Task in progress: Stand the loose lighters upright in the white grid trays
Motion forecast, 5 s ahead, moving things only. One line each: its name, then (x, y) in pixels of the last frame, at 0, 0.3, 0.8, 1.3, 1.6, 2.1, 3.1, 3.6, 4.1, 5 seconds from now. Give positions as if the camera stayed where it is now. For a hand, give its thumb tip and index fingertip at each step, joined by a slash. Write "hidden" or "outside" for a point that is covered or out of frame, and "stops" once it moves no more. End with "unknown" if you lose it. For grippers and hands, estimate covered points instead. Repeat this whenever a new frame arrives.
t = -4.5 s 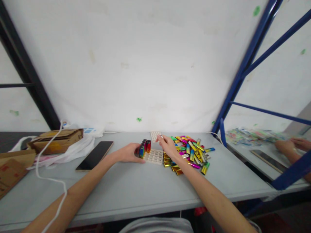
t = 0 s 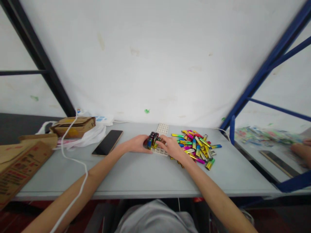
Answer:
green and gold lighter: (160, 140) (155, 141) (155, 144) (155, 144) (155, 144) (155, 144) (155, 144) hidden hidden hidden
green and gold lighter: hidden (175, 135) (176, 135) (177, 128) (175, 130) (173, 132) (161, 141) (154, 147) stops
magenta and gold lighter: hidden hidden hidden hidden hidden hidden hidden (185, 133) (182, 132) (175, 130)
right hand: (156, 143)/(156, 142) (153, 145)/(154, 143) (179, 135)/(177, 133) (177, 129)/(176, 126) (174, 126)/(174, 131) (169, 129)/(173, 138) (157, 143)/(164, 149) (155, 145)/(161, 149) unknown

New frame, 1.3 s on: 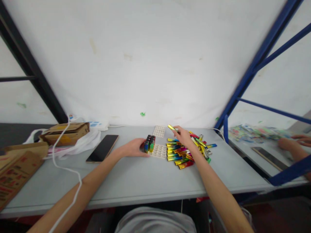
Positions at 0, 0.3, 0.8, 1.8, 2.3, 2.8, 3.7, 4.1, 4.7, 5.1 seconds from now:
green and gold lighter: (173, 129) (171, 132) (169, 134) (158, 144) (150, 150) stops
magenta and gold lighter: hidden hidden hidden hidden (181, 134) (178, 134) (171, 132) (167, 135) (161, 138) (157, 141)
right hand: (173, 131)/(172, 128) (170, 128)/(170, 132) (165, 131)/(169, 140) (153, 146)/(161, 152) (152, 148)/(157, 151) unknown

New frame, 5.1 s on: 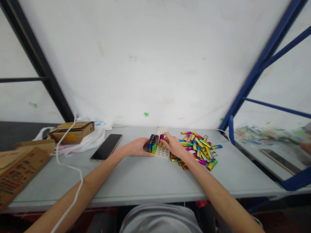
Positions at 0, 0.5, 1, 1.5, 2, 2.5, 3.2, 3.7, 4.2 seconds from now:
blue and gold lighter: hidden (182, 141) (176, 140) (175, 130) (171, 132) (172, 138) (166, 139) (161, 142) (161, 142)
right hand: (161, 140)/(160, 137) (161, 141)/(160, 138) (177, 141)/(177, 140) (173, 131)/(175, 129) (169, 131)/(168, 137) (168, 137)/(171, 143) (163, 139)/(165, 143) (160, 145)/(164, 147) (185, 134)/(187, 134)

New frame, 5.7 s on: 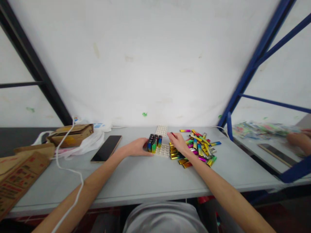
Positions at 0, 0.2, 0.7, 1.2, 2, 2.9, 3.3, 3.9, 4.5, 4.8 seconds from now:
red and gold lighter: (173, 135) (172, 137) (167, 138) (163, 143) (159, 144) (159, 144) (159, 144) (159, 144) hidden hidden
green and gold lighter: hidden hidden hidden hidden (190, 141) (172, 136) (170, 136) (170, 137) (161, 146) (160, 146)
right hand: (168, 133)/(173, 141) (167, 137)/(171, 143) (162, 137)/(165, 142) (159, 144)/(164, 147) (189, 143)/(185, 142) (169, 133)/(170, 140) (164, 136)/(169, 142) (164, 136)/(168, 143) (159, 144)/(167, 149) (158, 147)/(164, 150)

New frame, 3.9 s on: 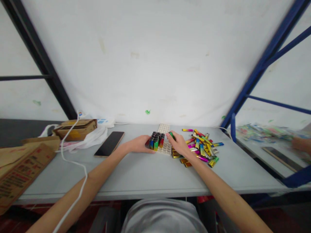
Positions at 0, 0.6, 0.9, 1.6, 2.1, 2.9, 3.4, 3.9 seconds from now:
green and gold lighter: (172, 135) (163, 143) stops
green and gold lighter: hidden hidden hidden (176, 142) (178, 135) (176, 137) (174, 131) (176, 136)
right hand: (167, 135)/(170, 141) (162, 141)/(169, 147) (160, 144)/(166, 148) (179, 141)/(178, 141) (181, 133)/(181, 134) (172, 131)/(174, 137) (171, 131)/(169, 135) (171, 136)/(176, 141)

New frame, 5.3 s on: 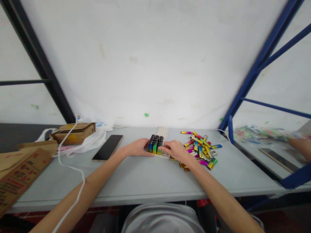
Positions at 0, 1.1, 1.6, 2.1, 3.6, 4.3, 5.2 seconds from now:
blue and gold lighter: hidden (175, 139) (177, 135) (177, 135) (166, 141) stops
magenta and gold lighter: hidden (177, 149) (177, 149) hidden hidden (176, 143) (179, 134)
right hand: (160, 147)/(166, 151) (176, 140)/(174, 139) (175, 132)/(175, 137) (172, 132)/(174, 140) (165, 143)/(167, 145) (178, 144)/(178, 144) (174, 130)/(176, 139)

